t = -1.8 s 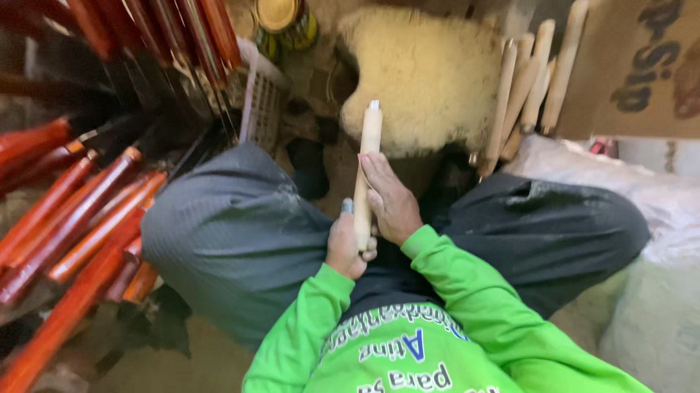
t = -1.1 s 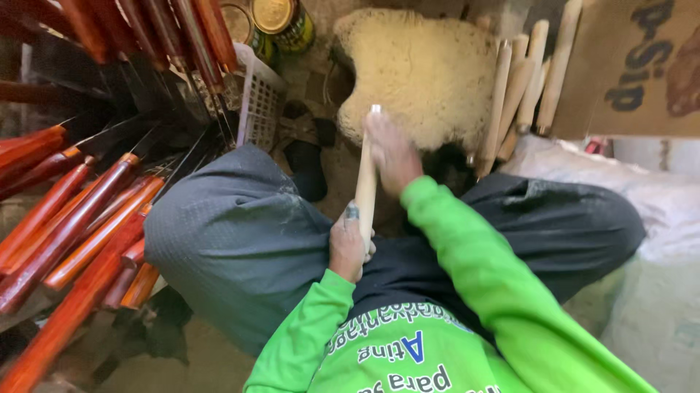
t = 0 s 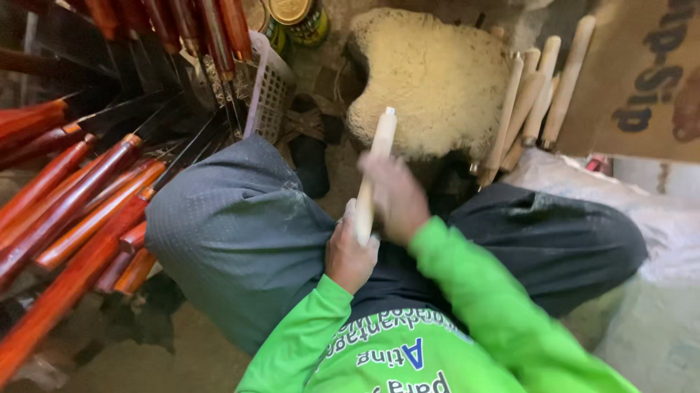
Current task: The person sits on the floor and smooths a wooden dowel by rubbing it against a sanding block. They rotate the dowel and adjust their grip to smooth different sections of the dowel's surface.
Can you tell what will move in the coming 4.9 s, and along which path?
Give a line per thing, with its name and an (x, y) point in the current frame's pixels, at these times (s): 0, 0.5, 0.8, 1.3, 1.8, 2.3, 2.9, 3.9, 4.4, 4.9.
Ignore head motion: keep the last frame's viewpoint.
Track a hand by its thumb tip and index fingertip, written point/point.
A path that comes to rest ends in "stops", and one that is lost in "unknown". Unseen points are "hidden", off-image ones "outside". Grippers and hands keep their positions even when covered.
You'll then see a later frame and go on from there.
pale wooden dowel with metal tip: (373, 177) (370, 182) (375, 175) (376, 178) (377, 178) (381, 176) (384, 180) (382, 182) (386, 179) (388, 180)
left hand: (375, 237)/(351, 198) (379, 233)/(366, 200) (381, 237)/(364, 199) (378, 238)/(359, 200) (377, 236)/(353, 197) (380, 235)/(363, 197) (379, 239)/(360, 199) (379, 233)/(358, 193) (384, 236)/(366, 196) (383, 235)/(365, 194)
right hand: (375, 172)/(364, 141) (382, 134)/(372, 97) (376, 190)/(364, 157) (382, 178)/(371, 146) (382, 160)/(369, 127) (372, 199)/(361, 168) (388, 175)/(379, 144) (389, 135)/(384, 102) (387, 173)/(378, 143) (395, 160)/(387, 132)

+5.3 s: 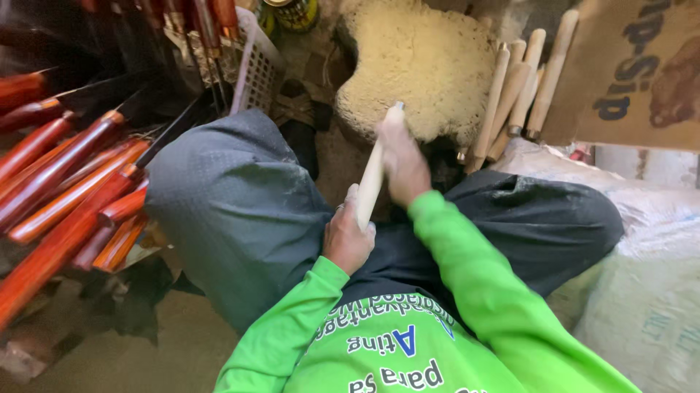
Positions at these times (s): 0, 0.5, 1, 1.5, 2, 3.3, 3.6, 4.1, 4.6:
left hand: (369, 224)/(353, 183) (367, 223)/(353, 183) (368, 221)/(354, 182) (373, 222)/(356, 186) (375, 222)/(366, 187) (373, 221)/(357, 182) (375, 231)/(369, 194) stops
right hand: (383, 157)/(372, 130) (386, 144)/(380, 114) (384, 143)/(380, 115) (378, 151)/(372, 122) (371, 163)/(362, 138) (371, 120)/(363, 90) (364, 164)/(356, 133) (374, 152)/(366, 123) (376, 146)/(367, 115)

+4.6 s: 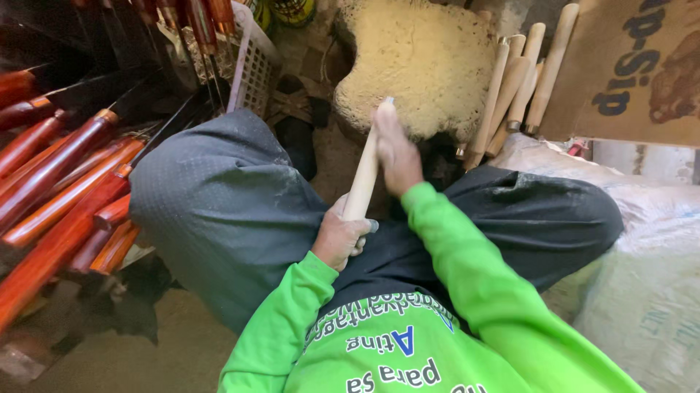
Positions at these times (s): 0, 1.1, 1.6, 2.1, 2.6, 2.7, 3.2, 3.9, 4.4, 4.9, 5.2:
right hand: (374, 143)/(365, 111) (367, 142)/(357, 113) (365, 122)/(356, 88) (355, 156)/(344, 126) (360, 160)/(349, 127) (361, 132)/(351, 99) (363, 123)/(352, 89) (363, 163)/(353, 132) (355, 135)/(345, 105) (360, 136)/(350, 104) (362, 135)/(351, 104)

